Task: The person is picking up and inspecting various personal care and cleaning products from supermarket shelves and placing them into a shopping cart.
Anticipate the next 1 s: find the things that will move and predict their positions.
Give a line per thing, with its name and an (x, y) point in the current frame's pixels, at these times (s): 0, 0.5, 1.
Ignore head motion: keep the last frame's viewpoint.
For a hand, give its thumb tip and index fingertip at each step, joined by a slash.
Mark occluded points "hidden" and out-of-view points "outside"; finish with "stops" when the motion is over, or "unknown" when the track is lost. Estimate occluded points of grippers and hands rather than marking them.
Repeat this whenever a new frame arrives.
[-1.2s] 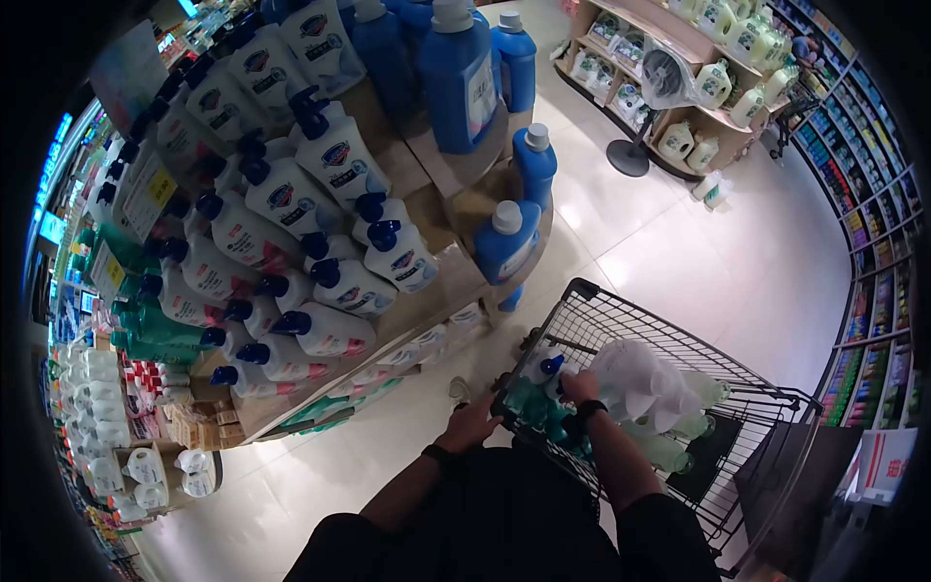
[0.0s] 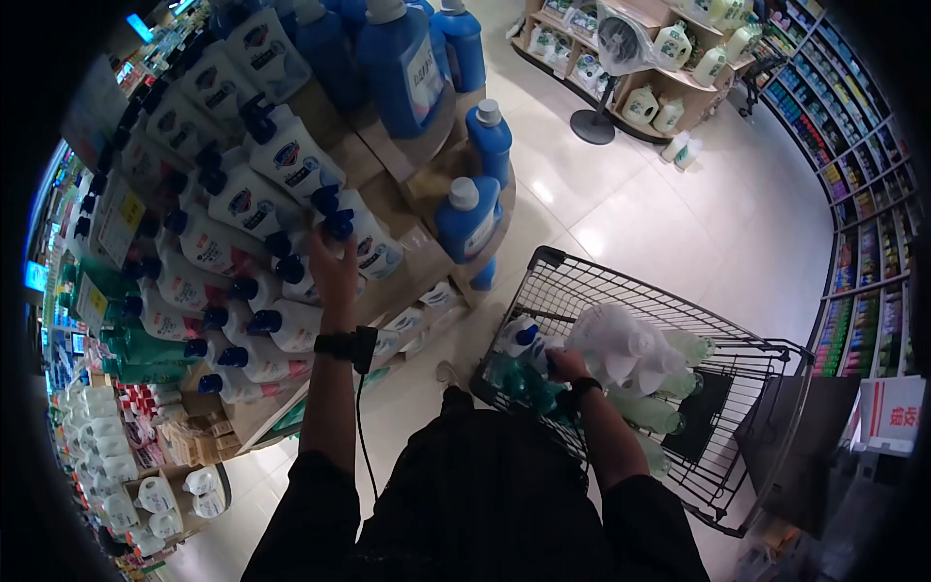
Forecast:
white soap bottle with blue pump: (370, 244) (376, 248) (398, 269)
left hand: (354, 235)/(328, 224) (364, 238)/(340, 224) (373, 256)/(350, 228)
right hand: (543, 354)/(550, 362) (571, 343)/(571, 361) (571, 381)/(581, 365)

